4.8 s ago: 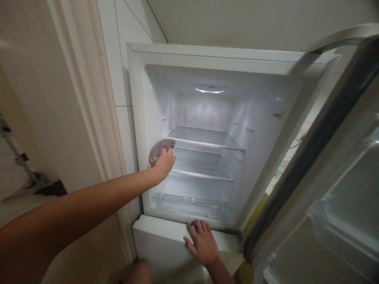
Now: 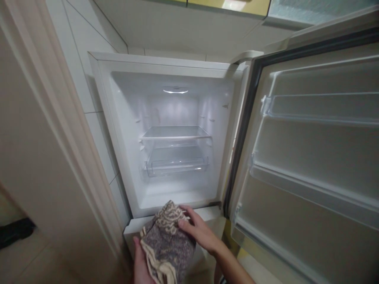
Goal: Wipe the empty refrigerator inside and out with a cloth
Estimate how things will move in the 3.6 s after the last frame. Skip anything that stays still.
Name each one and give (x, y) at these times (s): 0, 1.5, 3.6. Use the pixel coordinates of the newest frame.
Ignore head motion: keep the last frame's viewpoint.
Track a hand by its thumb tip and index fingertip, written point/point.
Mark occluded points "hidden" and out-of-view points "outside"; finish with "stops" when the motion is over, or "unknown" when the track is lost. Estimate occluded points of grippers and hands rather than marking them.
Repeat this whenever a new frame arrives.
gray-brown patterned cloth: (168, 243) (198, 190) hidden
left hand: (158, 230)/(170, 222) (162, 204)/(163, 199) (157, 217)/(162, 204)
right hand: (178, 221)/(177, 207) (186, 200)/(186, 191) unknown

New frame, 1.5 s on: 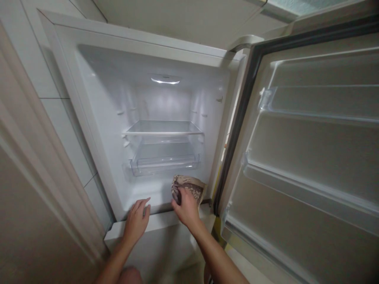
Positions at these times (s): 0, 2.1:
left hand: (149, 205)/(151, 200) (143, 220)/(149, 205)

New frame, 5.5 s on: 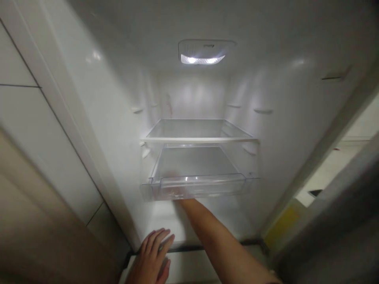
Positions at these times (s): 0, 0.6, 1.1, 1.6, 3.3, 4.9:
gray-brown patterned cloth: hidden (203, 202) (183, 205) (161, 209) (167, 208) hidden

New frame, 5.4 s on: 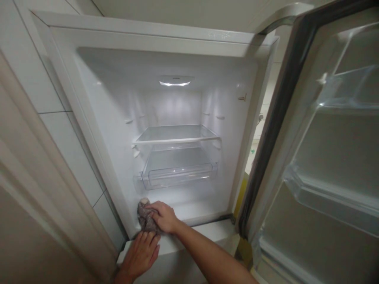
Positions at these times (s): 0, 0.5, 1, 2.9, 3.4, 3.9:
gray-brown patterned cloth: (148, 217) (136, 221) (128, 195) (161, 29) (110, 30) (211, 37)
left hand: (154, 242)/(158, 237) (155, 244)/(156, 245) (157, 242)/(160, 235) unknown
right hand: (150, 215)/(144, 208) (140, 208)/(137, 198) (133, 179)/(133, 170) outside outside outside/(197, 22)

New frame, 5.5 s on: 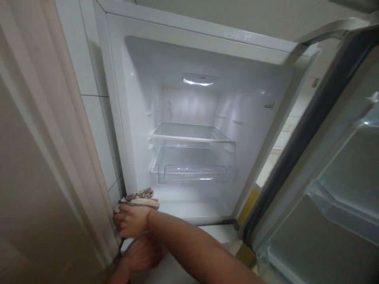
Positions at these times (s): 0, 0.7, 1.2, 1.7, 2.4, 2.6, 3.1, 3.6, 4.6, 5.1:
gray-brown patterned cloth: (139, 203) (196, 193) (177, 192) (157, 192) (207, 261) outside outside outside (189, 275) (215, 263)
left hand: (160, 250)/(167, 247) (161, 247)/(171, 236) (163, 237)/(169, 227) (164, 245)/(172, 226) (180, 243)/(182, 233) (216, 268)/(204, 255) (218, 260)/(200, 268) (184, 271)/(171, 248) unknown
right hand: (122, 230)/(128, 232) (197, 186)/(198, 186) unknown

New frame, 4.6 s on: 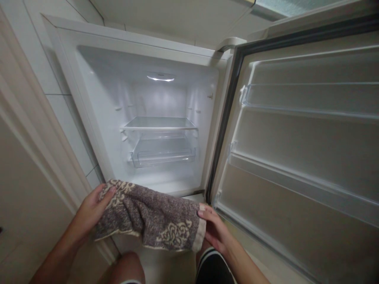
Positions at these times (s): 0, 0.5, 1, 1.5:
gray-brown patterned cloth: (151, 215) (169, 205) (170, 206) (174, 223)
right hand: (196, 213)/(192, 211) (169, 202)/(167, 196) (171, 205)/(170, 200) (190, 204)/(187, 199)

